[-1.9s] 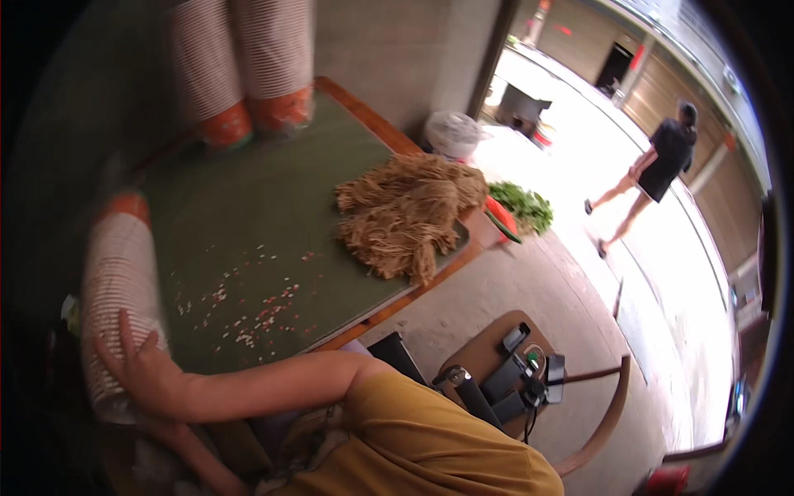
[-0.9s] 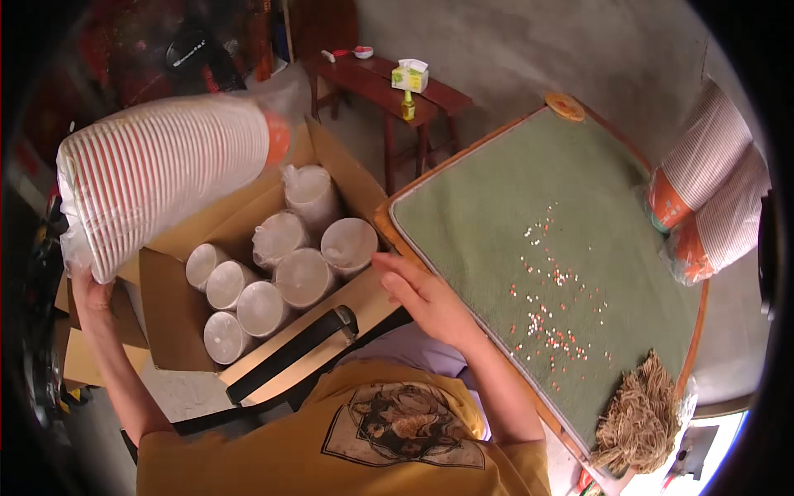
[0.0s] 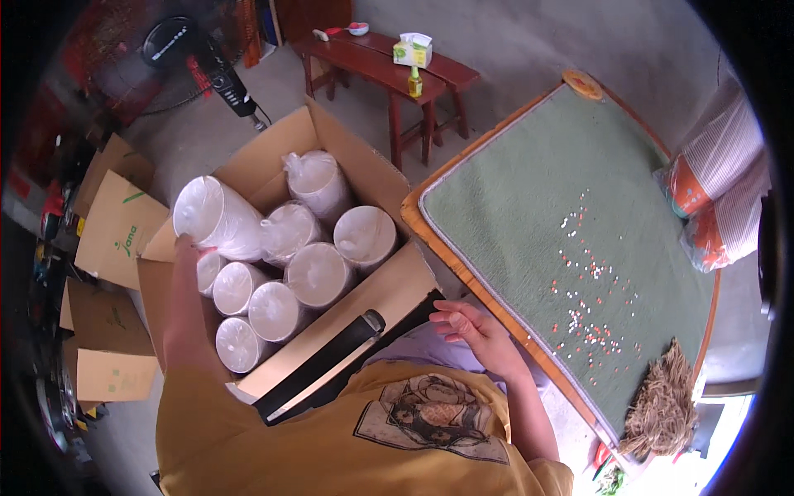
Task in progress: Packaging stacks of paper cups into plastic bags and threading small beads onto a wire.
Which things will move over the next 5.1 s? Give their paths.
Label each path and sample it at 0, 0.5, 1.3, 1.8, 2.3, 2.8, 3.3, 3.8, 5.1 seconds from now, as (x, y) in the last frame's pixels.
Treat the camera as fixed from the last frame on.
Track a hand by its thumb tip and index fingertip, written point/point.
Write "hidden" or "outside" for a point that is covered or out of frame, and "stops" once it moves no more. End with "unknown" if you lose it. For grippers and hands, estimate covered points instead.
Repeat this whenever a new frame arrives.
plastic-wrapped stack of paper buckets: (221, 219) (253, 239) stops
stack of orange Halloween paper buckets: (239, 345) (239, 345) (247, 346) (217, 261) (447, 220) (652, 197) (692, 241) (687, 242) (688, 249)
clear plastic sleeve bag: (239, 345) (239, 345) (249, 347) (221, 264) (457, 229) (668, 206) (708, 293) (695, 294) (692, 312)
left hand: (194, 228)/(194, 226) (238, 277)/(238, 270) (262, 324)/(257, 318) (184, 236)/(187, 198) unknown
right hand: (458, 317)/(442, 305) (464, 326)/(449, 314) (470, 339)/(454, 327) (447, 327)/(406, 326) (657, 131)/(569, 63) (664, 195)/(650, 184) (614, 285)/(584, 287) (608, 298)/(594, 285) (549, 372)/(555, 363)

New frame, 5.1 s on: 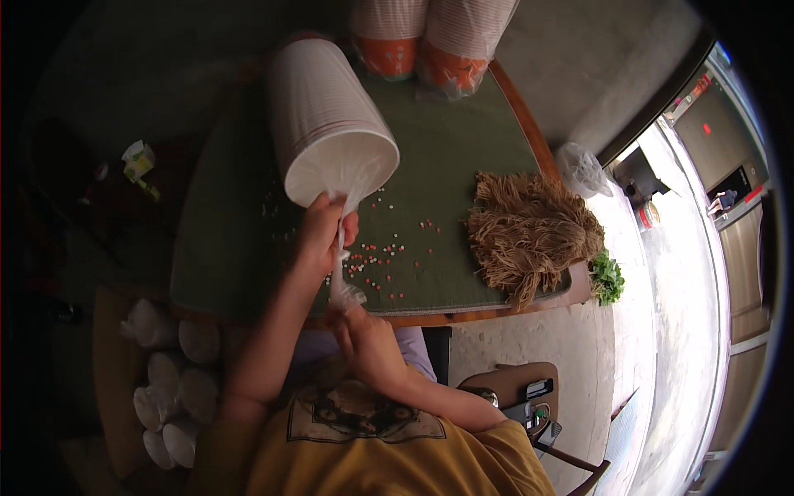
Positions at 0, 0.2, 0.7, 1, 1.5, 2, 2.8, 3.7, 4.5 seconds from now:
stack of orange Halloween paper buckets: (329, 122) (327, 124) (324, 127) (325, 126) (325, 134) (325, 134) (325, 134) (308, 111) outside
clear plastic sleeve bag: (340, 180) (337, 183) (346, 210) (353, 208) (349, 233) (350, 246) (335, 282) (328, 198) (300, 27)
left hand: (337, 191)/(339, 197) (335, 185)/(337, 190) (358, 301)/(380, 321) (310, 284)/(316, 277) (336, 310)/(354, 327) (307, 325)/(314, 311) (251, 348)/(269, 343) (258, 92)/(276, 105) outside
right hand: (329, 333)/(331, 320) (326, 363)/(324, 345) (353, 226)/(343, 227) (359, 263)/(360, 261) (395, 244)/(394, 255) (369, 263)/(358, 263) (366, 268)/(362, 262) (336, 73)/(315, 98) outside

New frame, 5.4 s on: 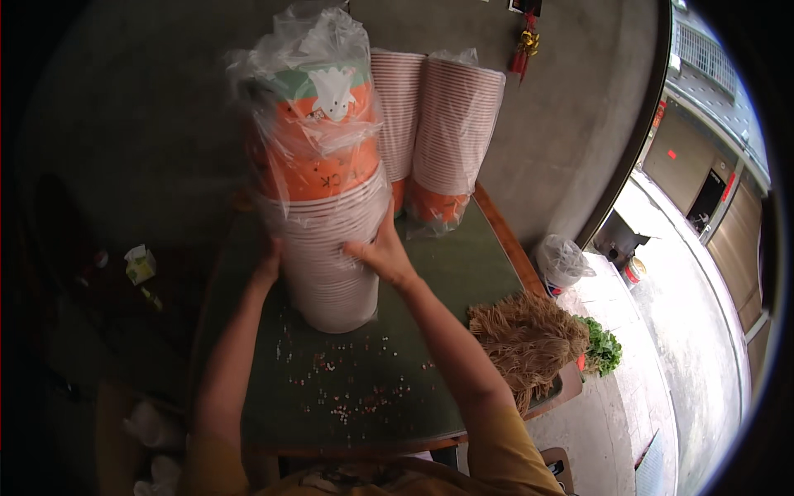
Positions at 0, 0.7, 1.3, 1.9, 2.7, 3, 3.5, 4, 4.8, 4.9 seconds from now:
stack of orange Halloween paper buckets: (323, 205) (346, 195) (324, 201) (374, 178) (424, 185) (406, 179) (415, 198) (475, 213) stops
clear plastic sleeve bag: (313, 118) (407, 21) (435, 148) hidden hidden hidden hidden hidden hidden hidden
short stack of orange Halloween paper buckets: hidden hidden hidden hidden hidden hidden (417, 138) (426, 120) (481, 208) (478, 258)
single orange Halloween paper bucket: hidden hidden hidden hidden hidden hidden (419, 115) (429, 78) (496, 153) (489, 215)
left hand: (256, 234)/(271, 212) (342, 17)/outside (312, 292)/(273, 233) (362, 262)/(332, 215) (400, 260)/(368, 220) (381, 256)/(354, 221) (402, 194)/(378, 148) (411, 157)/(385, 110) (478, 296)/(393, 185) (477, 333)/(409, 237)
right hand: (344, 251)/(381, 179) outside (460, 174)/(469, 154) (404, 210)/(402, 209) (440, 213)/(443, 212) (440, 218)/(427, 225) (432, 193)/(457, 159) (443, 158)/(467, 125) (514, 290)/(524, 211) (498, 323)/(512, 258)

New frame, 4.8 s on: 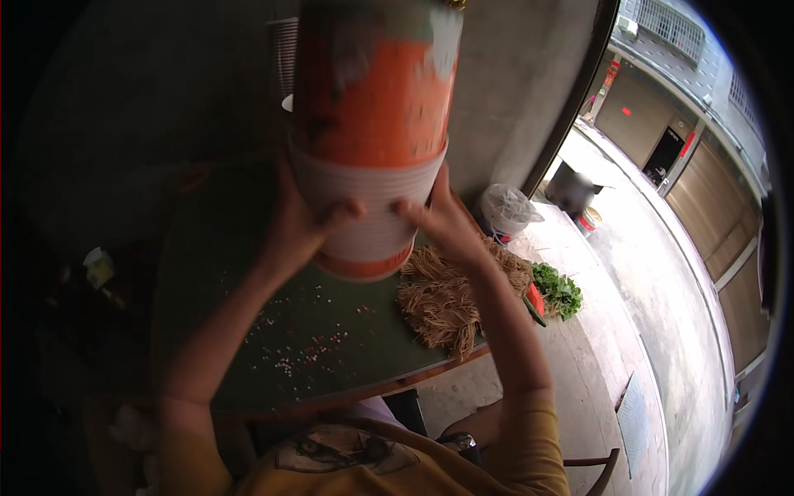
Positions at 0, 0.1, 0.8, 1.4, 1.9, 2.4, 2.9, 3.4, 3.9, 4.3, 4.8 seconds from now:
short stack of orange Halloween paper buckets: (370, 136) (380, 189) (364, 222) (223, 195) (275, 180) (308, 174) (306, 180) (308, 178) (299, 174) stops
single orange Halloween paper bucket: (375, 81) (384, 145) (364, 198) (217, 171) (273, 157) (306, 151) (292, 145) (293, 59) (315, 230) (262, 270) (267, 270)
left hand: (367, 215)/(284, 128) (384, 260)/(310, 178) (355, 291)/(306, 224) (226, 253)/(191, 214) (261, 226)/(240, 189) (299, 218)/(271, 170) (295, 216)/(264, 170) (290, 209)/(260, 172) (268, 275)/(269, 242) (274, 301)/(280, 287) (279, 310)/(282, 301)
right hand: (405, 206)/(424, 139) (407, 249)/(424, 190) (372, 288)/(404, 229) (244, 247)/(271, 188) (285, 229)/(320, 182) (329, 179)/(344, 148) (304, 123)/(306, 121) (331, 33)/(334, 25) (365, 284)/(366, 276) (365, 313)/(361, 304) (438, 285)/(441, 280)

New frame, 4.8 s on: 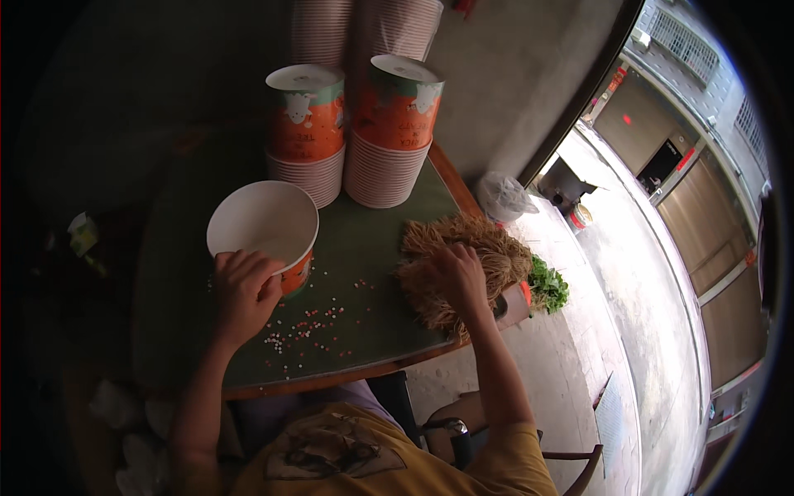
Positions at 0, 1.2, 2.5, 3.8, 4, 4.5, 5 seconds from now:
piece of brown twine: hidden (317, 319) (364, 312) (368, 315) (363, 323) stops
left hand: (273, 280)/(278, 270) (305, 335)/(308, 338) (278, 297)/(289, 326) (272, 289)/(269, 264) (273, 283)/(276, 265) (275, 279)/(282, 260) (277, 255)/(285, 245)
right hand: (436, 265)/(439, 260) (325, 301)/(324, 309) (302, 321)/(304, 313) (300, 294)/(304, 295) (301, 280)/(309, 281) (297, 276)/(307, 277) (296, 273)/(302, 273)

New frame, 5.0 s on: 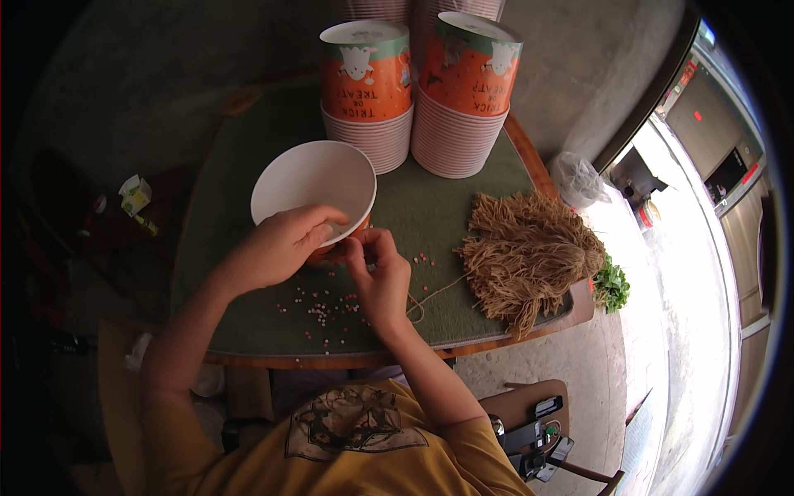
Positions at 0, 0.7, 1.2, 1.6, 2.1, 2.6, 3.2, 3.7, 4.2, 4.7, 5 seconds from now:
piece of brown twine: (417, 304) (390, 287) (360, 220) (364, 208) (368, 221) (369, 224) (368, 224) (375, 220) (367, 222) (363, 226) (362, 227)
left hand: (329, 222)/(339, 210) (347, 223)/(353, 203) (349, 219)/(352, 219) (360, 220)/(360, 228) (362, 220)/(358, 232) (362, 222)/(359, 232) (361, 223)/(358, 233) (358, 218)/(364, 225) (350, 227)/(361, 220) (345, 226)/(361, 208) (345, 231)/(362, 206)
right hand: (351, 241)/(358, 242) (353, 224)/(353, 226) (378, 237)/(384, 234) (372, 192)/(365, 195) (377, 223)/(384, 221) (395, 209)/(381, 231) (383, 226)/(386, 223) (356, 242)/(361, 240) (360, 248)/(357, 234) (360, 233)/(368, 223) (361, 228)/(372, 227)

